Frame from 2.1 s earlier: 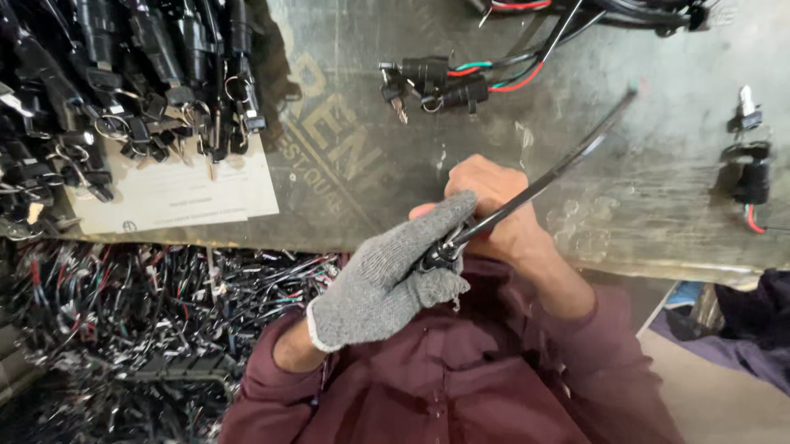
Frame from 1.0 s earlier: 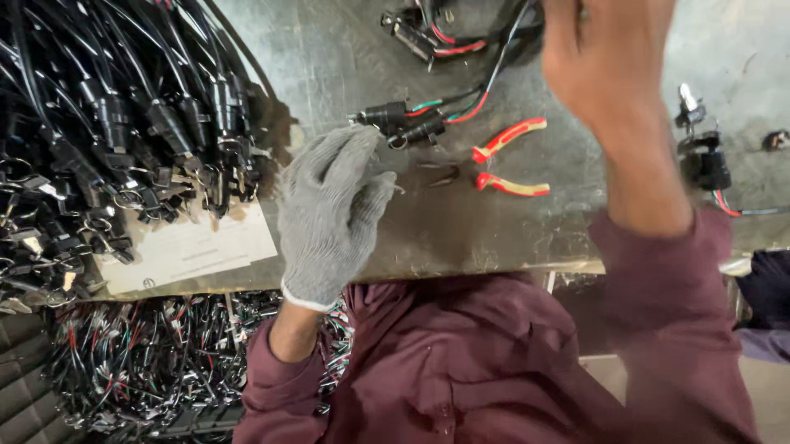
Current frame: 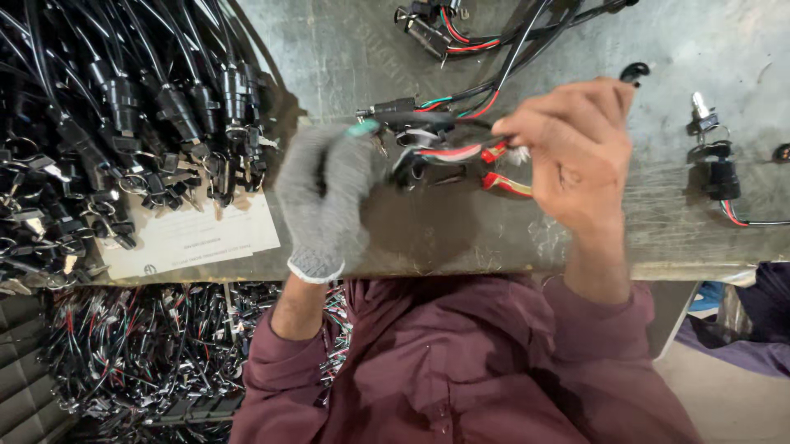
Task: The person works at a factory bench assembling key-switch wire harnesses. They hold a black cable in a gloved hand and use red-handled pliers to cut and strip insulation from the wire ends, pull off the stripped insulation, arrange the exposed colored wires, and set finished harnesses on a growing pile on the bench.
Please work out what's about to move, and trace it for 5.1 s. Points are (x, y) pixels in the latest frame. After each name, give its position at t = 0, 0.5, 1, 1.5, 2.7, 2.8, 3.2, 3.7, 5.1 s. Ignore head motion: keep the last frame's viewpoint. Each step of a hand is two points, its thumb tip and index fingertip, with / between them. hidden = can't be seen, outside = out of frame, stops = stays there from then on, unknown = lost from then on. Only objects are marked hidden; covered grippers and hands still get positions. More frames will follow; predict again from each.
black key-switch wire harness: (444, 120) (468, 180) (503, 246) (327, 251) (349, 234) (328, 244) (324, 212) (328, 194) (340, 200)
black key-switch wire harness: (512, 133) (571, 83) stops
left hand: (352, 142)/(353, 128) (465, 244)/(463, 226) (416, 296)/(411, 242) (400, 263)/(404, 256) (416, 235)/(398, 213) (425, 237)/(413, 210) (435, 239)/(425, 202) (428, 226)/(416, 182) (444, 249)/(444, 223)
right hand: (523, 139)/(507, 130) (466, 189)/(437, 194) (446, 292)/(434, 269) (450, 269)/(461, 217) (452, 224)/(447, 190) (444, 228)/(438, 199) (456, 232)/(445, 196) (444, 230)/(437, 195) (432, 242)/(411, 230)

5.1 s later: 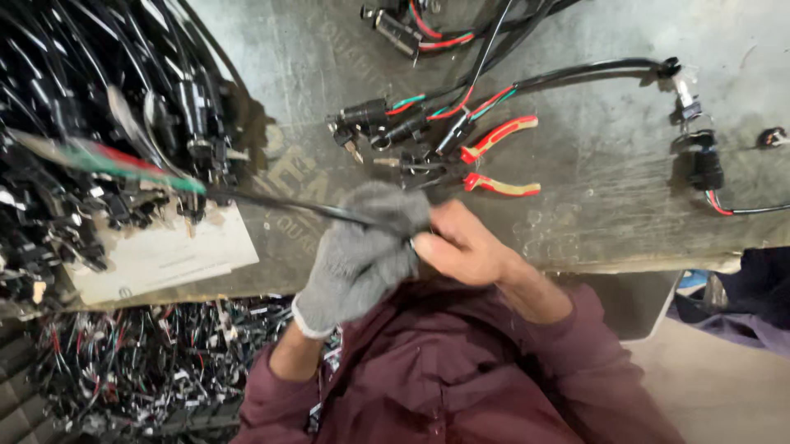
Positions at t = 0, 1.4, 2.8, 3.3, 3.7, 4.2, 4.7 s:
red-handled pliers: (474, 169) (453, 227) (440, 243) (433, 237) (430, 221) (426, 202) (442, 208)
black key-switch wire harness: (315, 210) (430, 130) (452, 151) (446, 143) (481, 185) (234, 187) hidden
black key-switch wire harness: (549, 78) (549, 78) (549, 78) (549, 78) (549, 78) (549, 78) (551, 125)
left hand: (422, 258)/(422, 230) (386, 260)/(395, 206) (378, 262)/(378, 215) (409, 277)/(380, 209) (418, 308)/(411, 235) (277, 216)/(218, 156) (439, 257)/(418, 173)
right hand: (415, 245)/(393, 233) (434, 236)/(430, 216) (415, 247)/(438, 227) (409, 239)/(428, 218) (383, 239)/(415, 228) (408, 237)/(433, 183) (491, 208)/(464, 200)

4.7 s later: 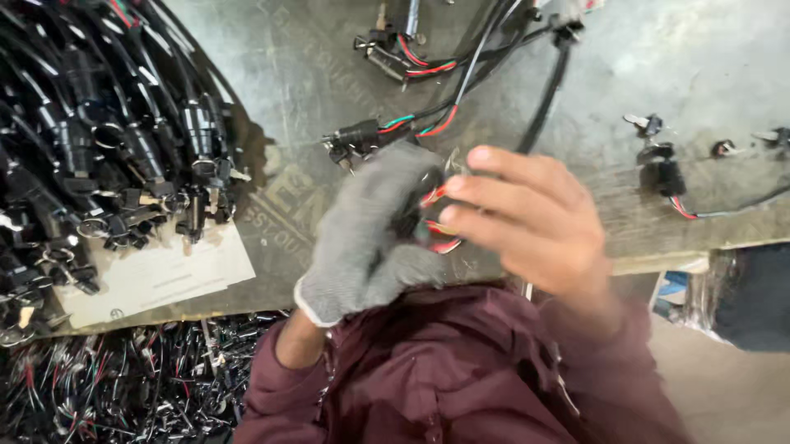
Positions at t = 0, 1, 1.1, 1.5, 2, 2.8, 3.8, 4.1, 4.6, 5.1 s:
black key-switch wire harness: (528, 142) (337, 251) (328, 256) (488, 283) (330, 215) (298, 260) (329, 195) (298, 241) (285, 253) (286, 229)
left hand: (434, 263)/(412, 185) (348, 265)/(351, 244) (321, 267)/(335, 251) (452, 328)/(461, 319) (345, 254)/(367, 228) (409, 260)/(403, 237) (413, 266)/(415, 229) (387, 258)/(383, 234) (375, 255)/(351, 230) (379, 250)/(363, 218)
right hand: (479, 216)/(454, 208) (377, 282)/(391, 269) (383, 280)/(399, 257) (610, 258)/(540, 318) (371, 277)/(362, 218) (447, 256)/(415, 222) (416, 257)/(386, 235) (394, 264)/(386, 232) (401, 255)/(384, 220) (405, 257)/(388, 220)

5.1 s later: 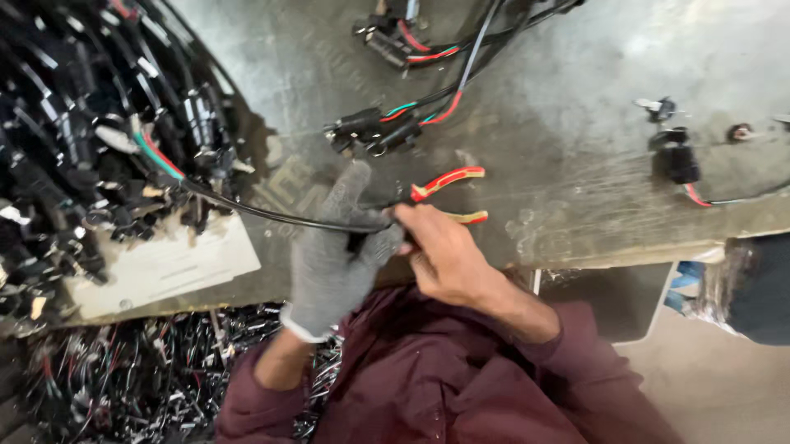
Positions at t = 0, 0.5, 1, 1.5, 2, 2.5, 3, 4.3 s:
black key-switch wire harness: (290, 220) (309, 201) (313, 253) (347, 135) (345, 115) (391, 138) (383, 134) (399, 125)
left hand: (384, 240)/(367, 207) (404, 264)/(414, 229) (415, 295)/(416, 274) (384, 228)/(395, 201) (382, 232)/(390, 217) (362, 232)/(370, 210) (353, 220)/(360, 201) (364, 222)/(373, 213)
right hand: (410, 247)/(392, 210) (415, 258)/(390, 237) (411, 292)/(391, 292) (388, 295)/(402, 217) (404, 232)/(411, 192) (377, 256)/(386, 243) (376, 247)/(380, 231) (428, 209)/(443, 179)

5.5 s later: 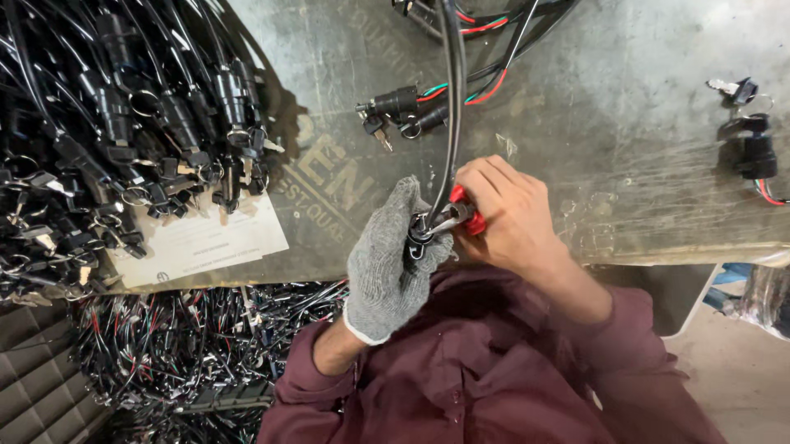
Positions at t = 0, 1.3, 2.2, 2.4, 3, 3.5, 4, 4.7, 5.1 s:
red-handled pliers: (464, 212) (483, 231) (488, 169) (499, 158) stops
black key-switch wire harness: (456, 111) (520, 143) (285, 162) hidden hidden hidden hidden hidden hidden
black key-switch wire harness: (521, 35) (521, 35) (521, 35) (521, 35) (527, 77) (464, 97) (409, 225) (527, 290) (481, 191)
black key-switch wire harness: (484, 73) (484, 73) (484, 73) (484, 73) (491, 84) (548, 77) stops
left hand: (442, 241)/(407, 182) (453, 277)/(450, 208) (340, 223)/(293, 134) (269, 141)/(106, 100) (448, 149)/(445, 91) (455, 217)/(468, 192) (419, 250)/(424, 218) (494, 327)/(501, 301) (437, 236)/(451, 229)
right hand: (453, 219)/(461, 187) (424, 209)/(457, 204) (461, 201)/(490, 145) (513, 93)/(492, 60) (538, 87)/(517, 75) (524, 118)/(563, 67) (440, 298)/(429, 277) (746, 345)/(640, 360) outside/(668, 147)

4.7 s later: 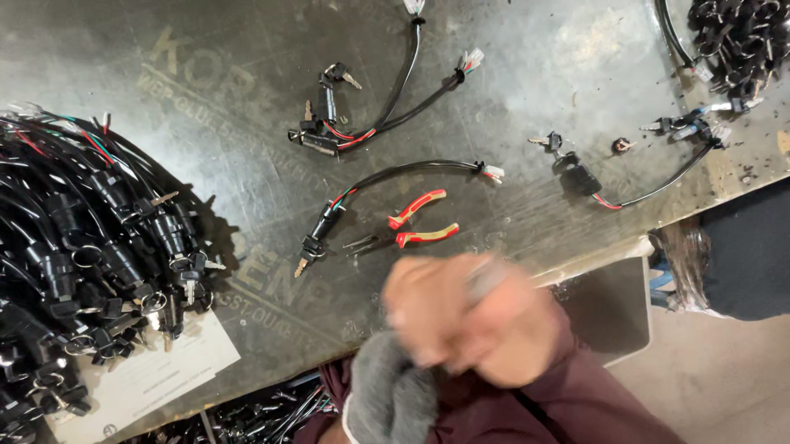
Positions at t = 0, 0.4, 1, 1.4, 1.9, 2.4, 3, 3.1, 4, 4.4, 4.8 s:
red-handled pliers: (401, 229) (401, 229) (401, 229) (401, 229) (401, 229) (401, 229) (401, 229) (401, 229) (401, 236) (401, 235) (390, 258)
black key-switch wire harness: (438, 327) (391, 259) (266, 287) (237, 321) (241, 309) (249, 291) (271, 341) (290, 362) (253, 203) (298, 176) (361, 175)
left hand: (433, 373)/(431, 347) (370, 307)/(383, 298) (342, 292)/(333, 267) (345, 296)/(326, 277) (344, 300)/(329, 281) (351, 296)/(319, 270) (373, 344)/(363, 298) (375, 358)/(370, 328) (321, 285)/(327, 268) (342, 284)/(342, 262) (344, 301)/(343, 276)
right hand: (469, 297)/(463, 337) (499, 163)/(453, 197) (363, 294)/(358, 258) (367, 301)/(346, 274) (364, 305)/(352, 274) (363, 291)/(360, 275) (388, 335)/(363, 332) (378, 343)/(382, 352) (388, 259)/(397, 203) (395, 258)/(403, 214) (371, 268)/(374, 251)

